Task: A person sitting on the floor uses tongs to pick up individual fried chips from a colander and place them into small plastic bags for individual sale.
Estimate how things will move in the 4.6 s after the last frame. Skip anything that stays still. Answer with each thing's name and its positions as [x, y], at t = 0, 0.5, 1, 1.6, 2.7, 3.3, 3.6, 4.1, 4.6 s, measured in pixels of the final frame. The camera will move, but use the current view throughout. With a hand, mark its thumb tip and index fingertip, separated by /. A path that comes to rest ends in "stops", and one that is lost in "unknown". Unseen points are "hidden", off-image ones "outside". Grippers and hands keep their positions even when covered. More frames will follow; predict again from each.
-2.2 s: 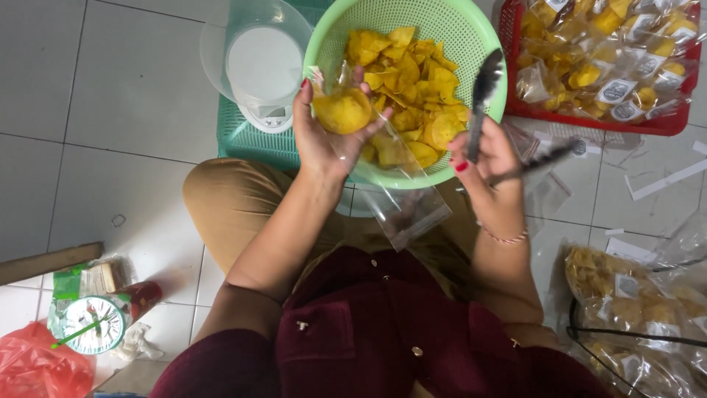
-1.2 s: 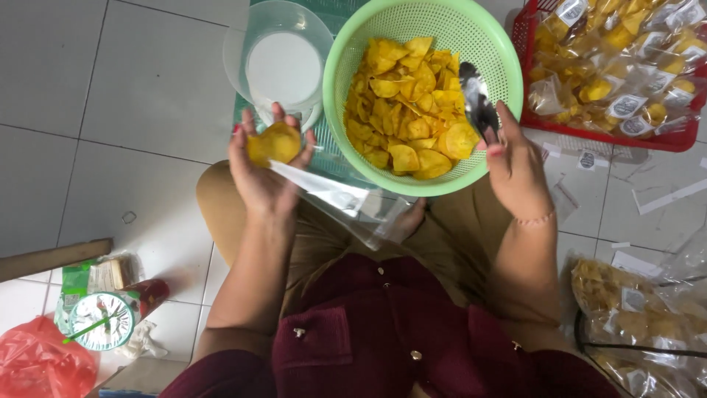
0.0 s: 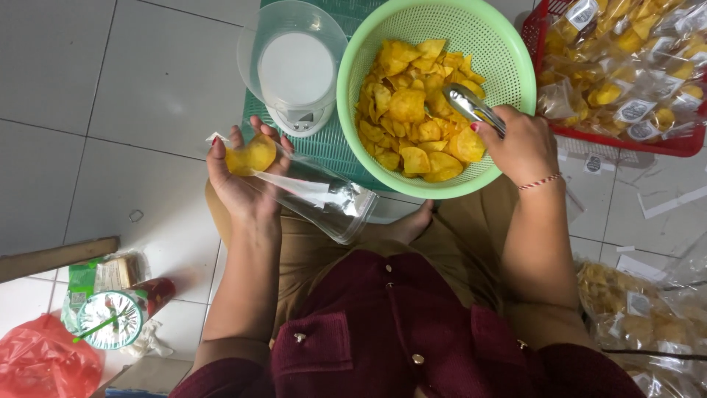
metal tongs: [477, 111] [465, 57] [505, 123] [442, 174] [417, 182] [424, 193] [410, 182] [476, 180] [448, 157]
clear plastic bag with chips: [298, 186] [297, 185] [328, 148] [363, 137] [377, 144] [369, 145] [373, 143] [348, 137] [371, 153]
yellow fried chip: [431, 49] [434, 49] [463, 95] [395, 148] [381, 142] [370, 140] hidden hidden hidden
left hand: [214, 140]/[231, 130] [219, 141]/[234, 139] [248, 111]/[252, 102] [305, 113]/[270, 79] [344, 124]/[366, 89] [334, 114]/[368, 90] [365, 129]/[379, 107] [322, 112]/[329, 100] [318, 117]/[354, 93]
right hand: [478, 127]/[491, 122] [470, 66]/[484, 81] [512, 147]/[510, 144] [447, 192]/[452, 189] [426, 201]/[422, 198] [432, 210]/[430, 202] [421, 206]/[420, 200] [485, 203]/[466, 189] [432, 187]/[442, 160]

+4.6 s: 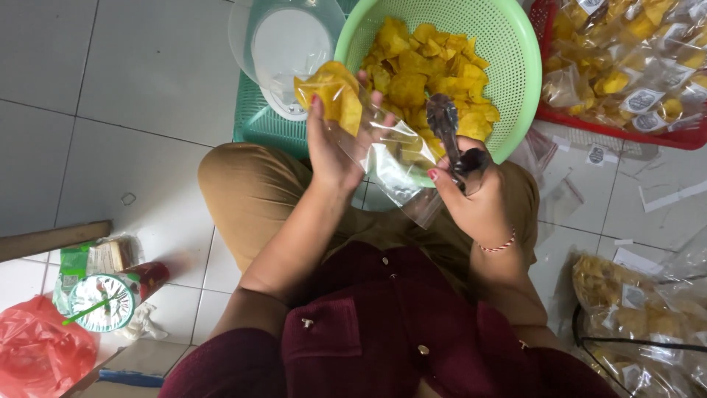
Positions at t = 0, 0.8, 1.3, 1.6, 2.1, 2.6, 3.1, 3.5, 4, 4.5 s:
metal tongs: [453, 144] [487, 108] [440, 93] [475, 70] [446, 93] [442, 93] [444, 92] [463, 84] [457, 91] [470, 80]
clear plastic bag with chips: [372, 138] [356, 148] [331, 169] [325, 172] [328, 178] stops
left hand: [317, 98]/[356, 73] [275, 97]/[290, 74] [245, 112]/[263, 93] [239, 117]/[257, 98] [248, 117]/[267, 102] [253, 118]/[270, 102] stops
right hand: [435, 174]/[446, 147] [475, 150]/[490, 111] [431, 113]/[467, 89] [475, 87]/[500, 82] [443, 109]/[474, 100] [440, 107]/[470, 102] [442, 106]/[470, 106] [459, 99]/[487, 104] [454, 105]/[484, 105] [467, 96]/[494, 99]

